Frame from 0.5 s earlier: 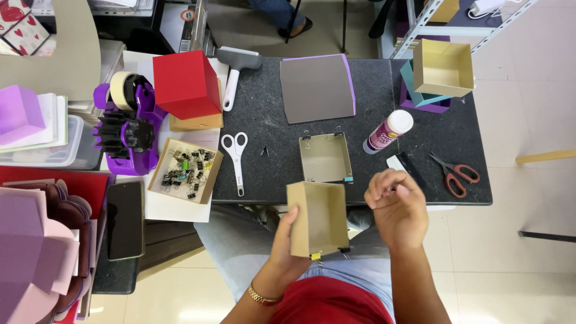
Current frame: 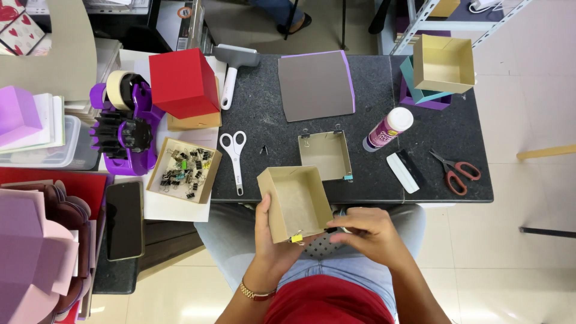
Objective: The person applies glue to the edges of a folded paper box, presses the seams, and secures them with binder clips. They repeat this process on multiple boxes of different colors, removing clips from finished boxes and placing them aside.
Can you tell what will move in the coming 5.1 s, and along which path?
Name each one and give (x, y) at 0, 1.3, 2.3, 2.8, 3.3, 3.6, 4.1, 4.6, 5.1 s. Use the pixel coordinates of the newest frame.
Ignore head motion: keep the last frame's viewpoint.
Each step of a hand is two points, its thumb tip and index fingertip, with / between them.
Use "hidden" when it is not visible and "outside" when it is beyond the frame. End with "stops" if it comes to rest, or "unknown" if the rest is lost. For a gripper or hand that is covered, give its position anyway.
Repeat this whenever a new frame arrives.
tan open paper box: (295, 203) (246, 205) (294, 199) (484, 134) (485, 122) (491, 124) (519, 106) (492, 43) (486, 39)
yellow binder clip: (296, 238) (263, 238) hidden hidden hidden hidden hidden hidden hidden
stack of tan, teal and purple boxes: (437, 73) (437, 73) (437, 73) (437, 73) (452, 68) (471, 61) (475, 56) (463, 62) (463, 62)
left hand: (266, 193)/(303, 185) (220, 204)/(250, 188) (274, 229)/(265, 184) (329, 138)/(322, 115) (437, 68)/(420, 61) (451, 76)/(439, 58) (441, 83)/(432, 66) (405, 84)/(403, 73) (377, 73)/(384, 52)
right hand: (329, 244)/(327, 224) (265, 241)/(263, 230) (318, 177)/(311, 158) (513, 139)/(515, 133) (506, 133)/(514, 122) (512, 135)/(518, 124) (549, 120)/(551, 116) (528, 38)/(531, 32) (531, 22)/(533, 19)

